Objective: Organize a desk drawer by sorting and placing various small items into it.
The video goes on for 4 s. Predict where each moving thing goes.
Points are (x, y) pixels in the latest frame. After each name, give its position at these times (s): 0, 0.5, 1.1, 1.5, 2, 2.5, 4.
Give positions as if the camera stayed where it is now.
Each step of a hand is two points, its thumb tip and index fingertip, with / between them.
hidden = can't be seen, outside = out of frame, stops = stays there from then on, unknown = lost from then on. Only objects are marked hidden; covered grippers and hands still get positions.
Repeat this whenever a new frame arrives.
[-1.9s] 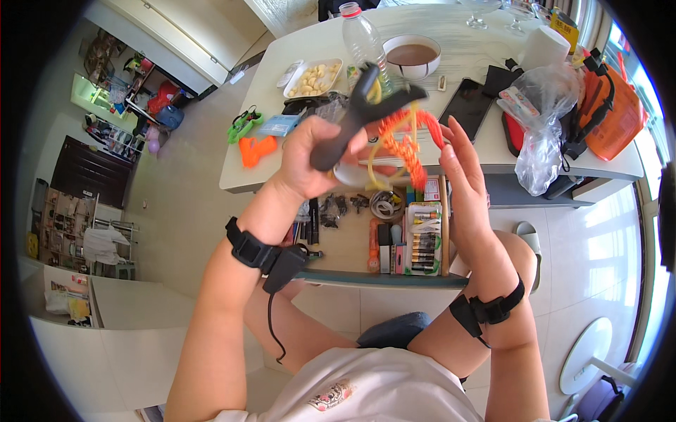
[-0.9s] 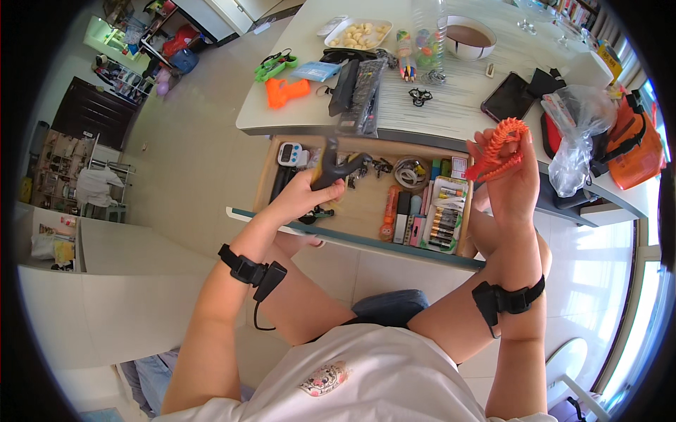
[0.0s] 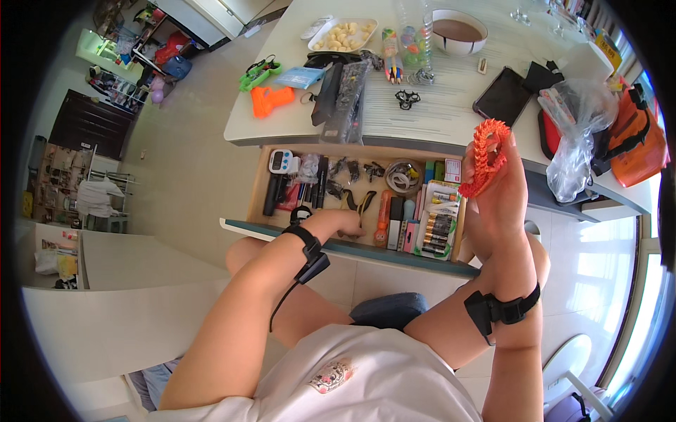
orange articulated dragon toy: (485, 154) (460, 152) (452, 91) (462, 62) (453, 80) stops
bunch of metal key rings: (424, 77) (424, 77) (424, 77) (426, 79) (425, 74) (440, 160) (389, 215)
left hand: (368, 235)/(348, 237) (298, 210)/(293, 192) (247, 239)/(246, 235) (248, 240)/(247, 240) (255, 235)/(253, 236) (363, 224)/(364, 209) (381, 199)/(382, 197)
right hand: (512, 137)/(485, 141) (481, 134)/(464, 133) (439, 70)/(456, 58) (441, 84)/(442, 73) (445, 63)/(443, 66) (465, 146)/(441, 145) (398, 199)/(375, 197)

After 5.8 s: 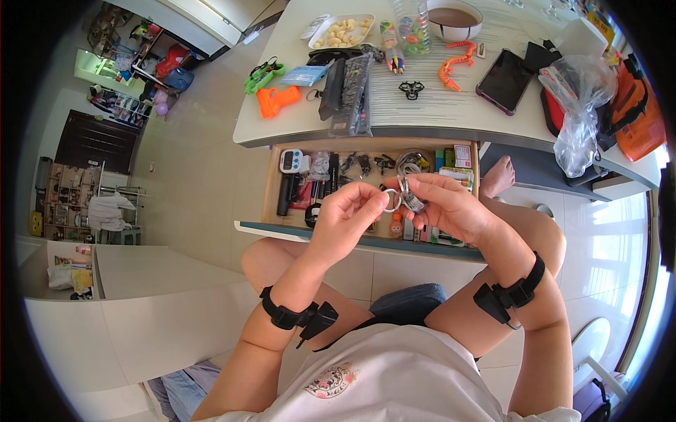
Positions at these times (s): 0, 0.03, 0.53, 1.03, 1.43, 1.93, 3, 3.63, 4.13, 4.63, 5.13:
bunch of metal key rings: (404, 197) (404, 197) (397, 203) (392, 199) (392, 203) (387, 203) hidden (289, 223) (292, 218) stops
left hand: (384, 197)/(384, 202) (384, 197)/(384, 202) (373, 198)/(376, 195) (364, 191)/(370, 191) (384, 206)/(382, 204) (370, 192)/(363, 190) (303, 202)/(298, 202) (280, 223)/(279, 222) (312, 119)/(311, 119) (335, 93)/(329, 91) (369, 106)/(340, 82)
right hand: (414, 178)/(390, 184) (414, 178)/(389, 185) (405, 197)/(388, 195) (410, 183)/(386, 187) (402, 203)/(378, 192) (399, 222)/(381, 195) (479, 125)/(460, 119) (459, 135)/(443, 133) (449, 143)/(435, 140) (458, 145)/(440, 143) (458, 146)/(441, 144)

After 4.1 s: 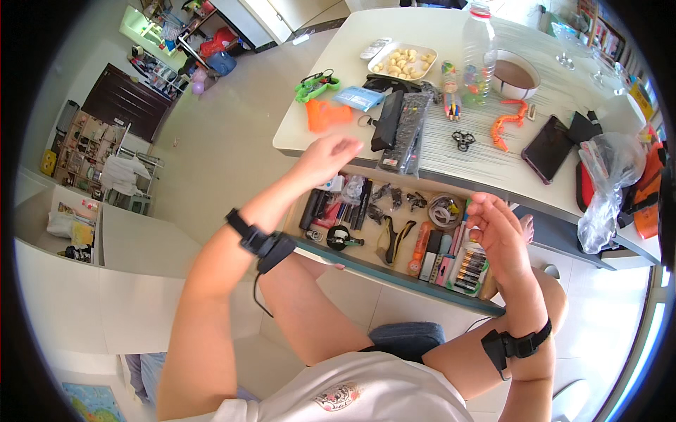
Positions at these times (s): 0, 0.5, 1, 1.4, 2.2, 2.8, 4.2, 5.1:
wrapped remote control and black case: (401, 128) (394, 122) (403, 125) (374, 157) (351, 207) (357, 210) stops
black and silver keychain: (368, 121) (368, 121) (368, 121) (368, 121) (368, 121) (382, 129) (498, 213) (460, 217)
dark metal fidget spinner: (433, 94) (433, 94) (433, 94) (433, 94) (433, 94) (433, 94) (423, 108) (310, 210)
left hand: (360, 147)/(357, 146) (387, 126)/(379, 121) (415, 145)/(390, 113) (380, 183)/(370, 127) (354, 219)/(347, 181) (363, 133)/(383, 118) (421, 112)/(422, 100) (300, 197)/(316, 198)
right hand: (488, 203)/(475, 198) (497, 210)/(481, 203) (497, 210)/(481, 204) (498, 213)/(481, 204) (492, 197)/(478, 192) (486, 205)/(472, 201) (511, 195)/(487, 198) (465, 208)/(456, 204)

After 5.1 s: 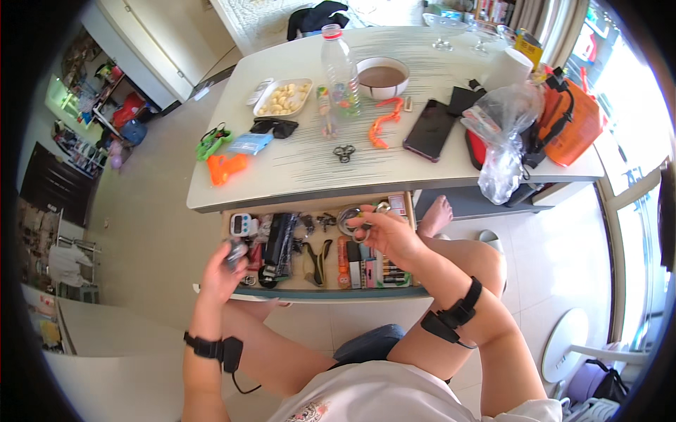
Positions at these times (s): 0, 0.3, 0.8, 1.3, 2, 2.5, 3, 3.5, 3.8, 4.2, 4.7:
black and silver keychain: (362, 219) (350, 218) (282, 163) (290, 165) (298, 162) stops
dark metal fidget spinner: (235, 253) (215, 288) (219, 288) (218, 288) (225, 282) (312, 299) (300, 319) (300, 318) (300, 319) (313, 320) (320, 309)
black three-lobed fidget spinner: (344, 153) (344, 153) hidden hidden (357, 156) (308, 313) (299, 332) (300, 331) (299, 332) (309, 335) (317, 330)
small clear box of colorful items: (481, 123) (481, 123) (481, 123) (481, 123) (481, 123) (481, 123) (487, 124) (385, 140) (348, 171) stops
clear plastic bag: (503, 135) (503, 135) (503, 135) (503, 135) (503, 135) (503, 135) (503, 135) (503, 135) (503, 135) (527, 141) (379, 266)
left hand: (223, 243)/(236, 241) (209, 279)/(213, 275) (212, 280)/(218, 272) (206, 278)/(217, 272) (209, 275)/(224, 267) (299, 288)/(316, 282) (285, 304)/(301, 305) (289, 305)/(302, 305) (287, 306)/(301, 305) (300, 306)/(315, 304) (334, 311)/(340, 282)
right hand: (367, 211)/(361, 210) (359, 217)/(356, 211) (317, 157)/(304, 139) (322, 159)/(314, 149) (358, 161)/(354, 148) (336, 294)/(320, 272) (489, 132)/(501, 126) (402, 151)/(405, 126) (389, 168)/(393, 145) (536, 133)/(538, 132) (351, 304)/(346, 299)

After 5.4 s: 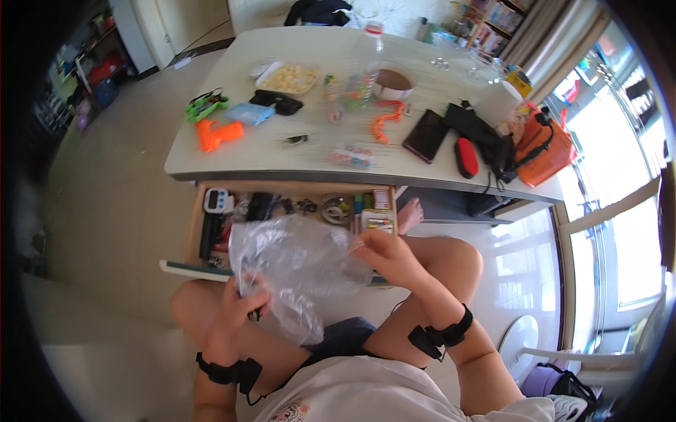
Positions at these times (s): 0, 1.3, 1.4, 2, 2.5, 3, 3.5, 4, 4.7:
black and silver keychain: (297, 139) (297, 139) (297, 139) (297, 139) (297, 139) (297, 139) (364, 158) (352, 159) (306, 239)
black three-lobed fidget spinner: (254, 313) (252, 294) (252, 292) hidden hidden hidden hidden hidden hidden
small clear box of colorful items: (353, 156) (353, 156) (353, 156) (353, 156) (353, 156) (353, 156) (374, 161) (362, 166) hidden
clear plastic bag: (296, 266) (279, 231) (275, 226) (269, 246) (286, 245) (297, 246) (316, 251) (322, 251) (312, 241)
left hand: (264, 293)/(261, 285) (262, 273)/(265, 272) (242, 255)/(248, 260) (243, 290)/(233, 275) (293, 235)/(289, 231) (304, 142)/(299, 125) (361, 170)/(361, 159) (349, 177)/(356, 151) (312, 245)/(317, 227)
right hand: (360, 253)/(358, 243) (327, 275)/(323, 244) (351, 257)/(341, 243) (331, 267)/(325, 258) (349, 243)/(327, 255) (340, 279)/(336, 292) (339, 274)/(324, 280) (345, 251)/(326, 258) (360, 231)/(339, 234)

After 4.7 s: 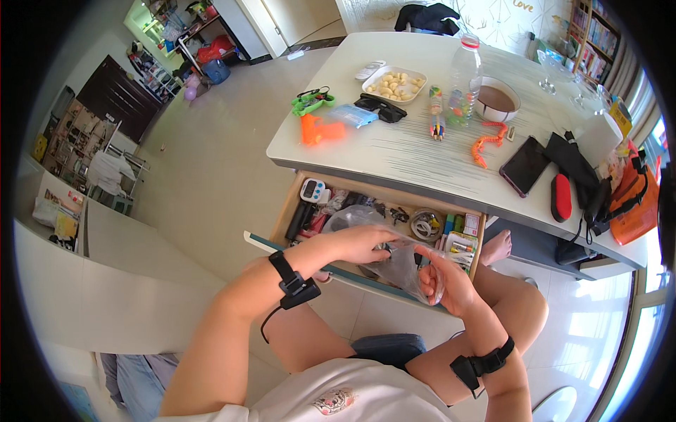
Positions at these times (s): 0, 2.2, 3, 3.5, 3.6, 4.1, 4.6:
clear plastic bag: (386, 251) (356, 240) (368, 250) (362, 242) (362, 241) (358, 242) hidden
green tray of trinkets: (313, 102) (313, 101) (395, 157) stops
black cord necklace: hidden (322, 91) (322, 91) (401, 146) (399, 142) (395, 123) (402, 147)
left hand: (388, 254)/(398, 238) (297, 115)/(303, 117) (375, 167)/(384, 169) (389, 145)/(386, 132) (390, 142)/(385, 135) (379, 109)/(378, 108) (392, 125)/(389, 139)
right hand: (435, 253)/(417, 250) (421, 263)/(413, 240) (411, 266)/(405, 244) (409, 270)/(403, 243) (407, 269)/(401, 240) (398, 264)/(393, 238) unknown

